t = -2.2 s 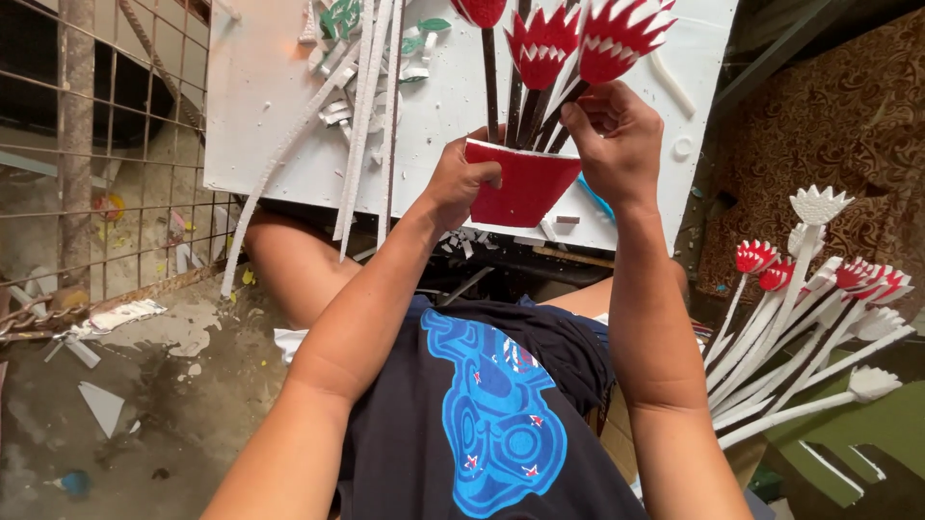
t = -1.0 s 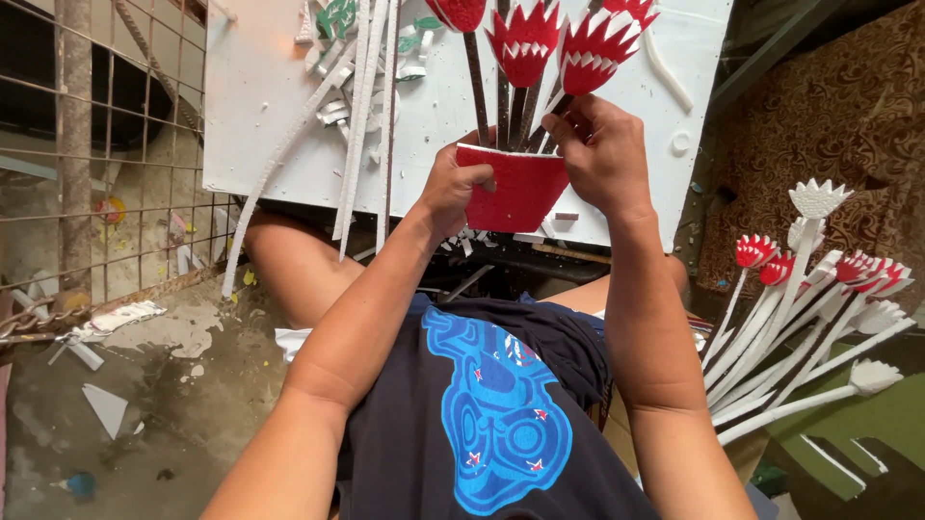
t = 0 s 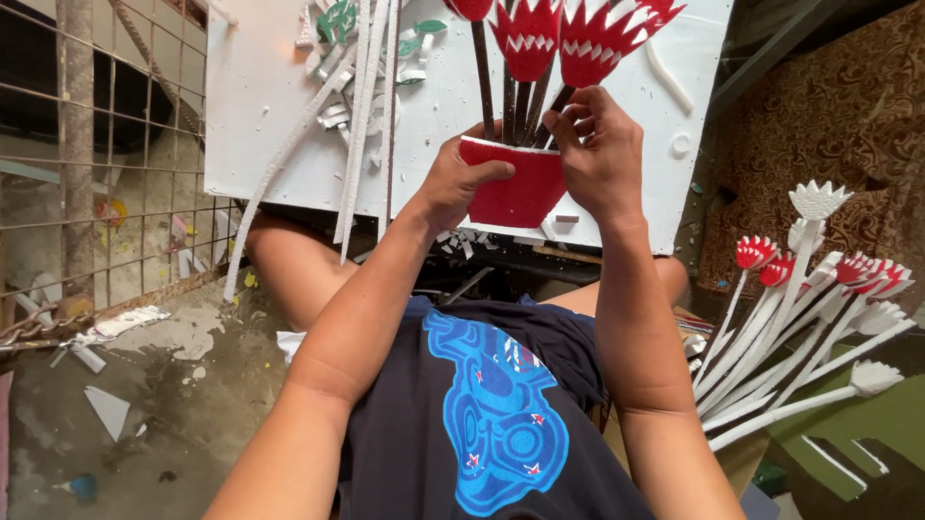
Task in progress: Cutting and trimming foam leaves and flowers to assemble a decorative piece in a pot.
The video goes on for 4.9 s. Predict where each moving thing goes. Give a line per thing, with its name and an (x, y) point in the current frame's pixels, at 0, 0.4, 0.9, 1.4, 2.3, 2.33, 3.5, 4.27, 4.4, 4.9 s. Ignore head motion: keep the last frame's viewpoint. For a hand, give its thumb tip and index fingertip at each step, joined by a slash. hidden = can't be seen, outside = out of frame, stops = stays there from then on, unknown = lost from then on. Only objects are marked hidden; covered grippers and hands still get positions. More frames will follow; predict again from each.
red foam pot with flowers: (519, 179) (507, 167) (522, 126) stops
red foam flower with short brown stem: (587, 61) (652, 69) (604, 122) (500, 138) (452, 128) (451, 127) stops
blue utility knife: (595, 196) (595, 196) (595, 196) (595, 196) (607, 175) (603, 177) (471, 219) stops
left hand: (511, 171)/(509, 129) (500, 157)/(493, 125) (485, 128)/(469, 117) (473, 200)/(469, 192) (464, 160)/(451, 154) (463, 159)/(450, 153) (458, 153)/(444, 150) (458, 152)/(444, 151) (458, 153)/(444, 151) (461, 160)/(447, 151)
right hand: (548, 116)/(560, 109) (591, 116)/(603, 111) (575, 167)/(572, 158) (496, 195)/(501, 167) (615, 201)/(615, 191) (605, 204)/(603, 198) (482, 233)/(490, 218) stops

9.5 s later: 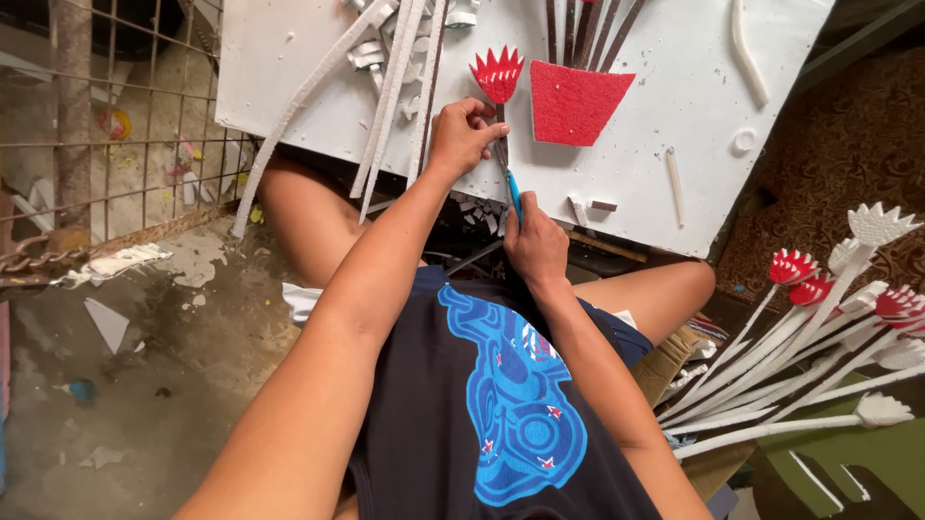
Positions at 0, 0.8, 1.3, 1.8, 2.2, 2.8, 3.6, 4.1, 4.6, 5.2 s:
red foam pot with flowers: (578, 100) (578, 100) (578, 100) (578, 100) (578, 100) (578, 100) (578, 100) (578, 100) (570, 109) (559, 177)
red foam flower with short brown stem: (499, 85) (499, 85) (498, 85) (495, 82) (492, 79) (495, 80) (525, 80) (684, 99) (672, 85) (716, 100)
blue utility knife: (515, 195) (529, 214) (527, 200) (560, 238) (520, 205) (513, 207) (653, 175) hidden hidden hidden
left hand: (505, 133)/(493, 120) (505, 132)/(494, 121) (504, 132)/(493, 120) (504, 126)/(489, 119) (504, 122)/(492, 115) (505, 125)/(494, 117) (536, 128)/(521, 112) (585, 165)/(585, 145) (558, 109)/(531, 84) (542, 183)/(546, 144)
right hand: (514, 209)/(521, 207) (527, 226)/(535, 214) (527, 217)/(536, 205) (551, 251)/(561, 244) (509, 218)/(521, 215) (506, 218)/(517, 216) (640, 187)/(667, 178) (635, 115)/(630, 115) (626, 97)/(621, 97) (650, 129)/(677, 113)

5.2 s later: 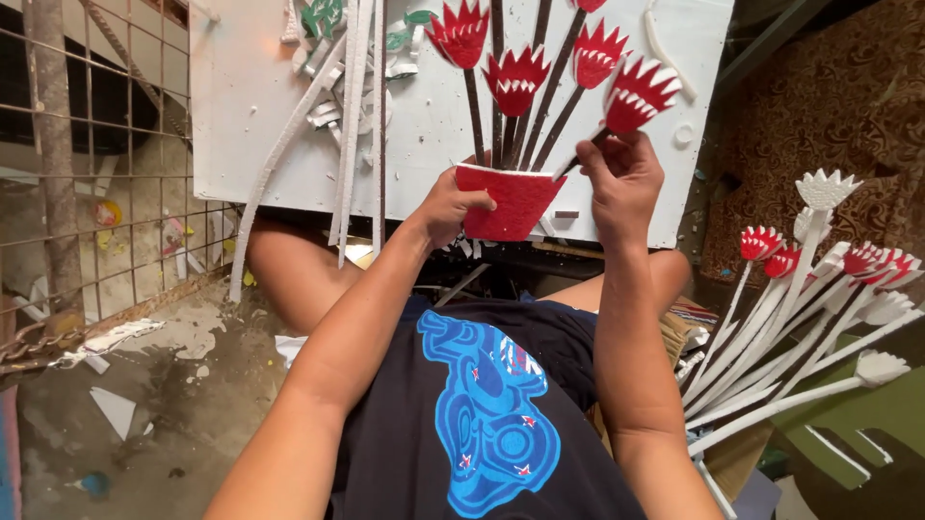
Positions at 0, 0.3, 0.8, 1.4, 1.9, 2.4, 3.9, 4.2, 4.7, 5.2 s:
red foam flower with short brown stem: (630, 110) (608, 97) (600, 96) (589, 103) (585, 107) (580, 108) (588, 98) (592, 94) (591, 92) (591, 86)
left hand: (496, 207)/(494, 171) (499, 220)/(503, 176) (498, 224)/(508, 170) (492, 223)/(505, 171) (494, 223)/(505, 172) (499, 218)/(505, 174) (497, 215)/(505, 160) (502, 213)/(508, 156) (497, 204)/(504, 143) (498, 200)/(506, 139)
right hand: (577, 145)/(600, 126) (559, 136)/(583, 125) (552, 133)/(577, 124) (543, 138)/(563, 136) (543, 144)/(561, 141) (540, 142)/(556, 131) (548, 135)/(553, 132) (548, 134)/(556, 132) (546, 133)/(556, 132) (562, 131)/(571, 114)

